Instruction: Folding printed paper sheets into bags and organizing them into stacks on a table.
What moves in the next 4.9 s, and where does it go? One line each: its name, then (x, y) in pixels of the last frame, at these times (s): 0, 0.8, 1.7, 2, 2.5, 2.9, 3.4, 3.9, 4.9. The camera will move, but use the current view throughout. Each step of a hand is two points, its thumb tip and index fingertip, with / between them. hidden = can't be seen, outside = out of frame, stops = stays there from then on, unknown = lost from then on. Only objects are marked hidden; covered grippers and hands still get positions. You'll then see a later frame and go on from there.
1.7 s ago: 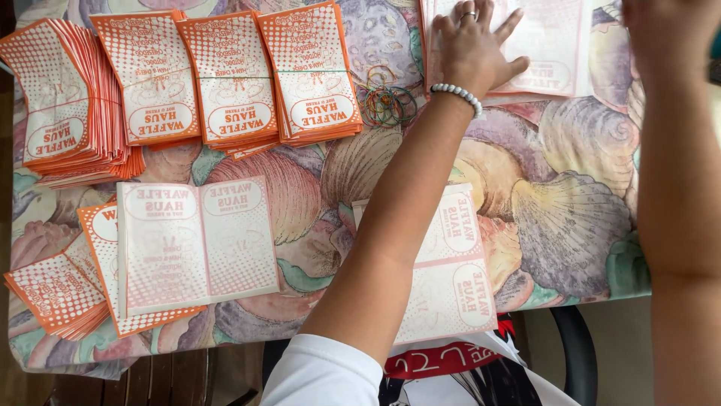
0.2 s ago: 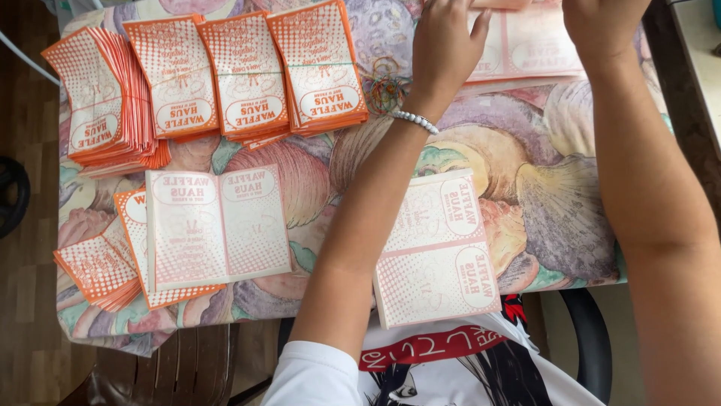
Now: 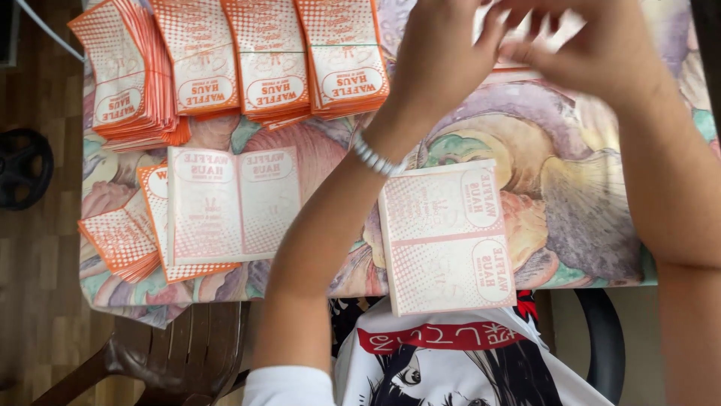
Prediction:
Waffle Haus paper bag sheet: (447, 238) (442, 235) (446, 235) (427, 182) (466, 140) (464, 172) (454, 178) (445, 186) (442, 185)
left hand: (465, 31)/(468, 35) (369, 194)/(382, 186) (389, 177)/(387, 169) (386, 133)/(373, 119) (396, 154)/(407, 143) (392, 151)/(401, 143) (385, 149)/(392, 150) (392, 202)/(402, 194) (377, 206)/(384, 199)
right hand: (473, 90)/(472, 50) (432, 173)/(429, 169) (478, 164)/(467, 109) (475, 167)/(480, 92) (506, 116)/(522, 86) (507, 137)/(526, 64) (522, 150)/(496, 87) (450, 173)/(441, 138) (396, 226)/(397, 222)

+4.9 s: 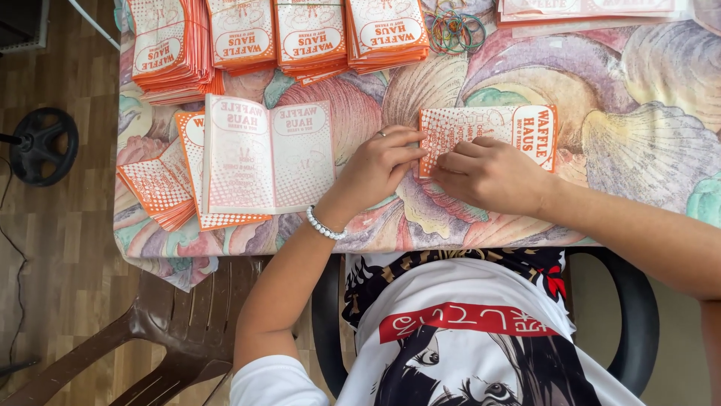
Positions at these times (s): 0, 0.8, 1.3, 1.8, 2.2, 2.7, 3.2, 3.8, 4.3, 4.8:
left hand: (419, 162)/(427, 154) (429, 171)/(422, 162) (428, 172)/(420, 161) (428, 171)/(429, 146) (425, 171)/(429, 144) (425, 172)/(429, 144) (422, 171)/(426, 144) (422, 168)/(444, 128) (423, 171)/(441, 132) (258, 226)/(224, 234)
right hand: (441, 178)/(441, 175) (445, 178)/(438, 177) (458, 181)/(457, 181) (488, 182)/(476, 175) (485, 185)/(478, 179) (454, 141)/(451, 108) (523, 133)/(533, 104) (504, 184)/(514, 100) (527, 130)/(528, 111) (523, 127)/(518, 101)

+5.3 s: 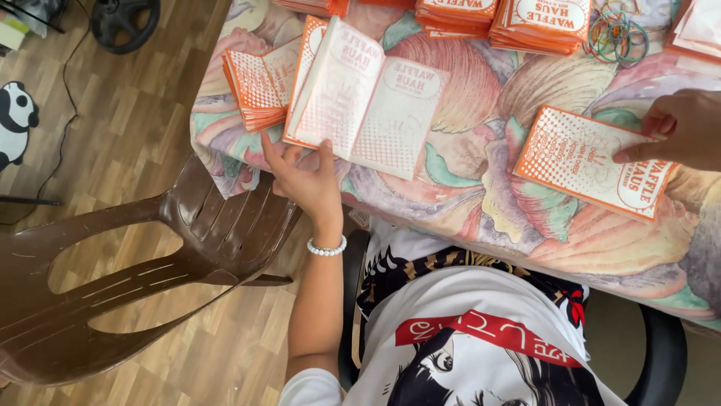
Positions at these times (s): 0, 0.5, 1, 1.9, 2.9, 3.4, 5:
Waffle Haus paper bag sheet: (595, 162) (595, 105) (413, 122) (415, 51) (428, 59) (424, 95) (431, 96)
small stack of folded paper bags: (336, 92) (411, 126) (397, 148) (409, 63) (428, 65) (422, 99) (428, 100)
left hand: (327, 143)/(266, 136) (406, 190)/(397, 164) (341, 138)/(337, 124) (403, 86)/(386, 75) (409, 98)/(407, 86) (415, 103)/(398, 60) (635, 94)/(641, 82)
right hand: (616, 160)/(649, 139) (641, 91)/(639, 78) (413, 87)/(391, 82) (481, 97)/outside (461, 91)/(460, 55) (444, 89)/(473, 33) outside

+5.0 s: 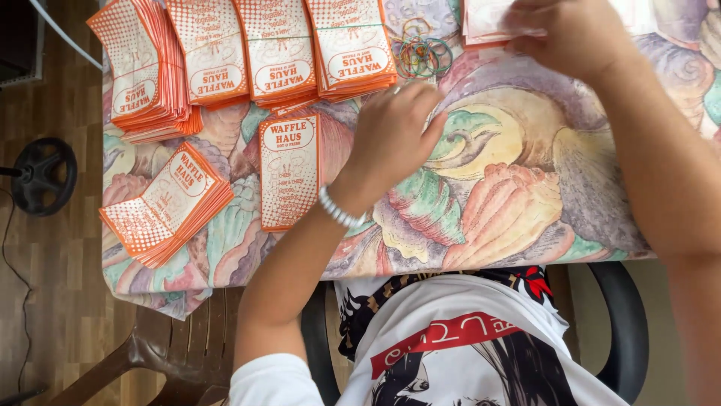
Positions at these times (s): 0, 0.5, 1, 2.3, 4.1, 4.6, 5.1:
bunch of unfolded printed sheets: (552, 17) (550, 4) (554, 2) (547, 4) (530, 32) (478, 103) (483, 96)
left hand: (438, 112)/(439, 100) (492, 29)/(488, 32) (510, 16)/(510, 27) (501, 22)/(515, 23) (466, 43)/(460, 43) (411, 124)/(407, 116) (401, 103)/(395, 84)
right hand: (508, 35)/(505, 33) (514, 20)/(520, 21) (520, 27)/(516, 19) (531, 8)/(536, 11) unknown

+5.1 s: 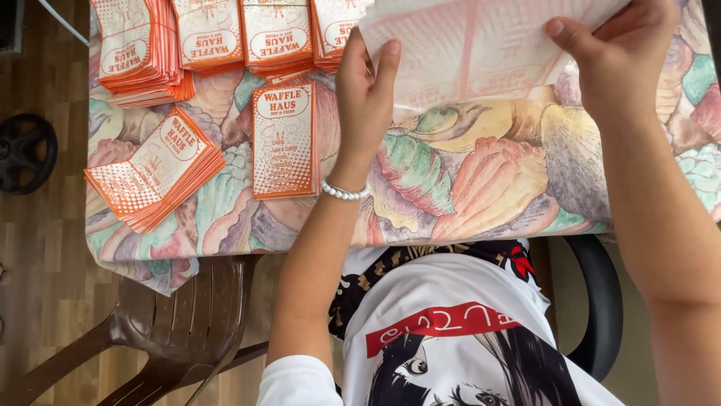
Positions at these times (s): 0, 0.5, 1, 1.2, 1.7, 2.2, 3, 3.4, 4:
bunch of unfolded printed sheets: (479, 45) (481, 40) (475, 40) (478, 39) (480, 51) (478, 48) (473, 71) (471, 74) (453, 48)
left hand: (397, 46)/(392, 29) (392, 59)/(388, 75) (388, 64)/(386, 50) (385, 64)/(390, 62) (380, 70)/(387, 65) (381, 74)/(371, 47) (393, 67)/(386, 64) (398, 66)/(400, 73) (373, 49)/(370, 39)
right hand: (544, 23)/outside (531, 38)/outside (532, 36)/(566, 2) (526, 44)/(565, 2) (527, 47)/(572, 4) (521, 49)/(558, 22) (519, 50)/(541, 29) (519, 55)/(541, 21) (502, 16)/(521, 14)

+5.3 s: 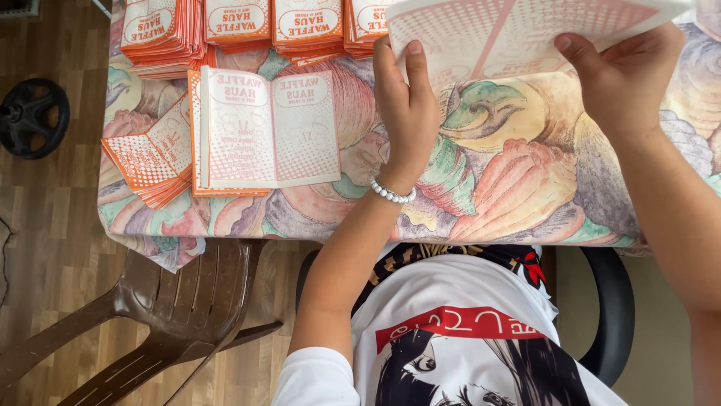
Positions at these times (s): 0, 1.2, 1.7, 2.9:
bunch of unfolded printed sheets: (509, 34) (511, 59) (508, 34) (487, 71)
left hand: (412, 49)/(407, 39) (424, 60)/(426, 57) (427, 54)/(425, 41) (423, 53)/(409, 50)
right hand: (559, 31)/(580, 26) (554, 57)/(569, 39) (539, 52)/(556, 42) (544, 52)/(560, 35)

